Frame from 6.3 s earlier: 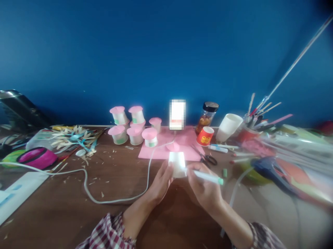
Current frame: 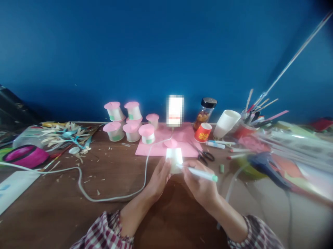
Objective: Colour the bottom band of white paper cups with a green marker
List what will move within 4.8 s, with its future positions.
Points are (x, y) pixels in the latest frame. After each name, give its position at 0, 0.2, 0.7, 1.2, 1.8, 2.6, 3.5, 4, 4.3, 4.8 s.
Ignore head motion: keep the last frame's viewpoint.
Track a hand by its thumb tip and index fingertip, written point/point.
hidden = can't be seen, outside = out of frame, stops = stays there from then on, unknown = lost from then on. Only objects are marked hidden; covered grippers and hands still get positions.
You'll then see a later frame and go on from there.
green marker with white barrel: (199, 173) (199, 172) (200, 172) (200, 171) (201, 170) (202, 169) (202, 169) (210, 166) (199, 176) (197, 174)
left hand: (169, 161)/(173, 156) (169, 161)/(174, 156) (169, 160)/(174, 156) (168, 159)/(175, 157) (167, 159)/(174, 155) stops
right hand: (186, 168)/(183, 168) (186, 167)/(183, 168) (187, 167)/(185, 168) (188, 166)/(186, 168) (190, 165)/(187, 167) (191, 164)/(189, 166) (190, 167)/(188, 171) (199, 162)/(197, 164) (188, 171)/(186, 171) (187, 170)/(184, 168)

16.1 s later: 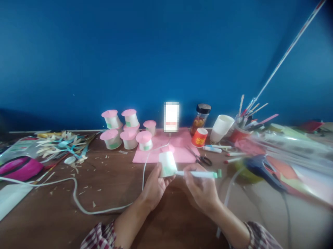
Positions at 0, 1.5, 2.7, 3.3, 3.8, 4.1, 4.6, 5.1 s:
left hand: (161, 161)/(170, 160) (161, 162)/(170, 161) (166, 166)/(172, 164) (164, 164)/(171, 165) (166, 165)/(172, 165) stops

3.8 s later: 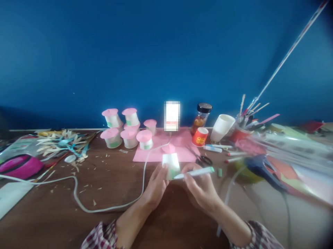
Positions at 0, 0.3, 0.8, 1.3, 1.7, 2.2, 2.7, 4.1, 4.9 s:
left hand: (167, 164)/(173, 164) (168, 165)/(173, 161) (167, 164)/(173, 164) (167, 165)/(173, 161) (168, 165)/(173, 161) (167, 164)/(173, 162) (167, 164)/(173, 164) (160, 160)/(170, 160) (160, 161)/(169, 158)
right hand: (185, 173)/(185, 178) (185, 172)/(184, 174) (185, 172)/(184, 177) (185, 172)/(184, 176) (185, 173)/(184, 178) (187, 171)/(186, 176) (187, 168)/(186, 172) (184, 168)/(185, 171) (181, 172)/(181, 173)

